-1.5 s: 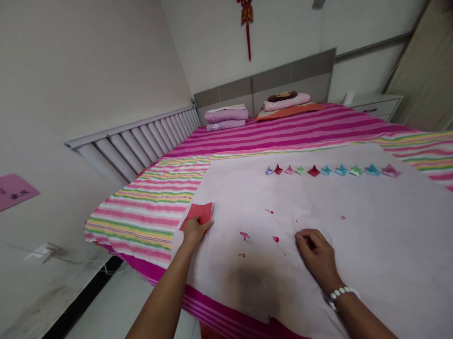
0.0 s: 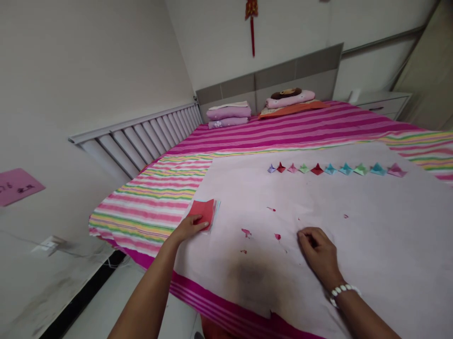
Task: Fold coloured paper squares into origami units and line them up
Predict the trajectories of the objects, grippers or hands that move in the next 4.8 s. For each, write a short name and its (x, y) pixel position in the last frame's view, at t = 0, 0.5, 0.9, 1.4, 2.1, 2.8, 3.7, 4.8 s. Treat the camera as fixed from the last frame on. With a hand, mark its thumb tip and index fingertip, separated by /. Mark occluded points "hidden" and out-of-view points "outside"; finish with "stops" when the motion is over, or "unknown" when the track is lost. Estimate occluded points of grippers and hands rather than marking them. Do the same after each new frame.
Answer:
left hand: (207, 222)/(203, 216) (212, 223)/(204, 215) (209, 222)/(203, 215) (207, 226)/(203, 217) (207, 215)/(201, 225) (201, 214)/(214, 195) (201, 214)/(213, 202) (198, 207)/(199, 200)

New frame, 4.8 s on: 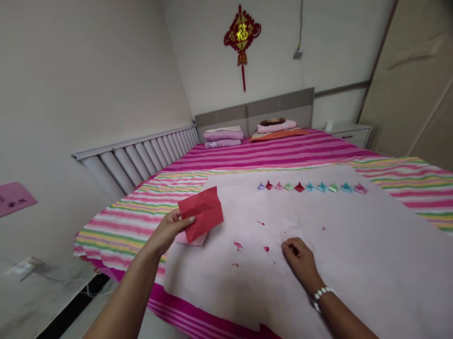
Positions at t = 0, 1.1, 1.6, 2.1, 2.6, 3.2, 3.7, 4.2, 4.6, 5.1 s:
red origami paper square: (201, 214) (321, 326) outside outside (327, 329) (300, 314) (297, 308) (302, 328) outside outside
left hand: (196, 218)/(197, 212) (291, 284)/(285, 277) (297, 314)/(292, 327) (305, 318)/outside (276, 262)/(299, 262) (295, 282)/(297, 277) (299, 298)/(301, 286) (299, 301)/(301, 292) (308, 307)/(311, 297) (306, 303)/(308, 295)
right hand: (283, 242)/(285, 248) (327, 287)/(324, 281) (364, 323)/outside (350, 333)/(326, 295) (322, 289)/(326, 286) (321, 323)/(312, 307) (319, 322)/(311, 313) (345, 304)/(321, 283) (314, 294)/(316, 300) (315, 298)/(308, 271)

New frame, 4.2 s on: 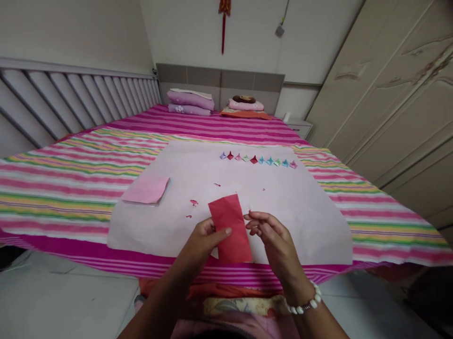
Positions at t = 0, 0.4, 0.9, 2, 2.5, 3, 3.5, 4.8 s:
red origami paper square: (231, 230) (236, 240) (236, 237) (229, 222) (230, 228) (235, 232) (237, 226) (245, 244)
left hand: (234, 228)/(237, 224) (240, 230)/(243, 225) (238, 228)/(242, 225) (223, 218)/(227, 216) (226, 221)/(231, 217) (237, 232)/(243, 230) (239, 235)/(239, 232) (235, 236)/(230, 249)
right hand: (263, 223)/(252, 215) (245, 223)/(246, 228) (245, 225)/(245, 211) (248, 236)/(255, 215) (256, 233)/(253, 209) (245, 234)/(247, 207) (244, 240)/(242, 225) (249, 224)/(246, 233)

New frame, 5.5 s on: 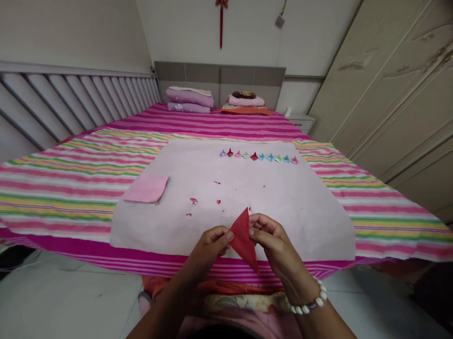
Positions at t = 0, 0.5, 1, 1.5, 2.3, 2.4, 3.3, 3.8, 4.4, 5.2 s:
red origami paper square: (243, 238) (241, 235) (239, 232) (236, 233) (235, 231) (235, 231) (236, 231) (236, 237) (239, 229) (245, 226)
left hand: (233, 233)/(230, 244) (233, 230)/(235, 232) (237, 234)/(235, 222) (230, 231)/(236, 228) (228, 234)/(230, 225) (229, 232)/(231, 228) (227, 231)/(232, 222) (236, 233)/(226, 213) (231, 227)/(227, 233) (236, 237)/(225, 212)
right hand: (248, 230)/(246, 225) (238, 235)/(239, 232) (239, 231)/(236, 229) (243, 231)/(236, 218) (240, 231)/(232, 226) (240, 231)/(232, 224) (249, 227)/(242, 225) (238, 232)/(241, 214) (245, 226)/(249, 226) (244, 231)/(245, 229)

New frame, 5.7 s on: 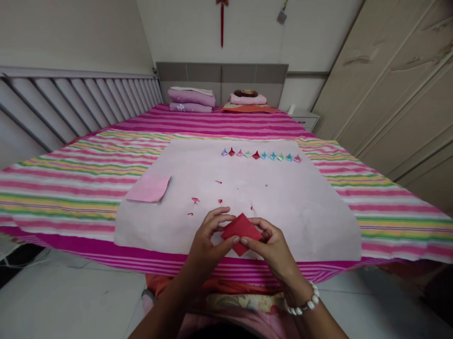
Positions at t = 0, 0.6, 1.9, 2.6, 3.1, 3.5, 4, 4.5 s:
left hand: (237, 236)/(236, 221) (234, 236)/(230, 221) (234, 240)/(234, 237) (233, 244)/(234, 226) (229, 239)/(241, 239) (235, 236)/(237, 235) (235, 237)/(237, 233) (232, 240)/(235, 227)
right hand: (240, 239)/(242, 225) (240, 237)/(242, 220) (244, 236)/(243, 222) (245, 242)/(242, 235) (248, 241)/(244, 230) (254, 232)/(244, 215) (248, 234)/(247, 233) (239, 239)/(237, 226)

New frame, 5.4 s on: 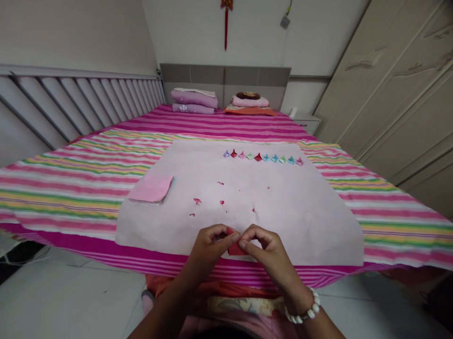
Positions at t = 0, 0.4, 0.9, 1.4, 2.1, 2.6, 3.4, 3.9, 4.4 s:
red origami paper square: (236, 243) (244, 233) (244, 237) (243, 238) (243, 230) (241, 239) (241, 236) (238, 238) (242, 232)
left hand: (240, 237)/(239, 241) (242, 233)/(241, 241) (236, 231)/(232, 244) (237, 233)/(233, 243) (241, 231)/(244, 223) (239, 237)/(248, 228) (242, 235)/(235, 214) (237, 231)/(235, 235) (239, 232)/(238, 235)
right hand: (240, 240)/(242, 246) (246, 229)/(249, 235) (248, 227)/(247, 237) (247, 229)/(245, 234) (244, 232)/(240, 235) (246, 236)/(236, 230) (241, 236)/(244, 225) (240, 238)/(241, 236) (247, 230)/(249, 230)

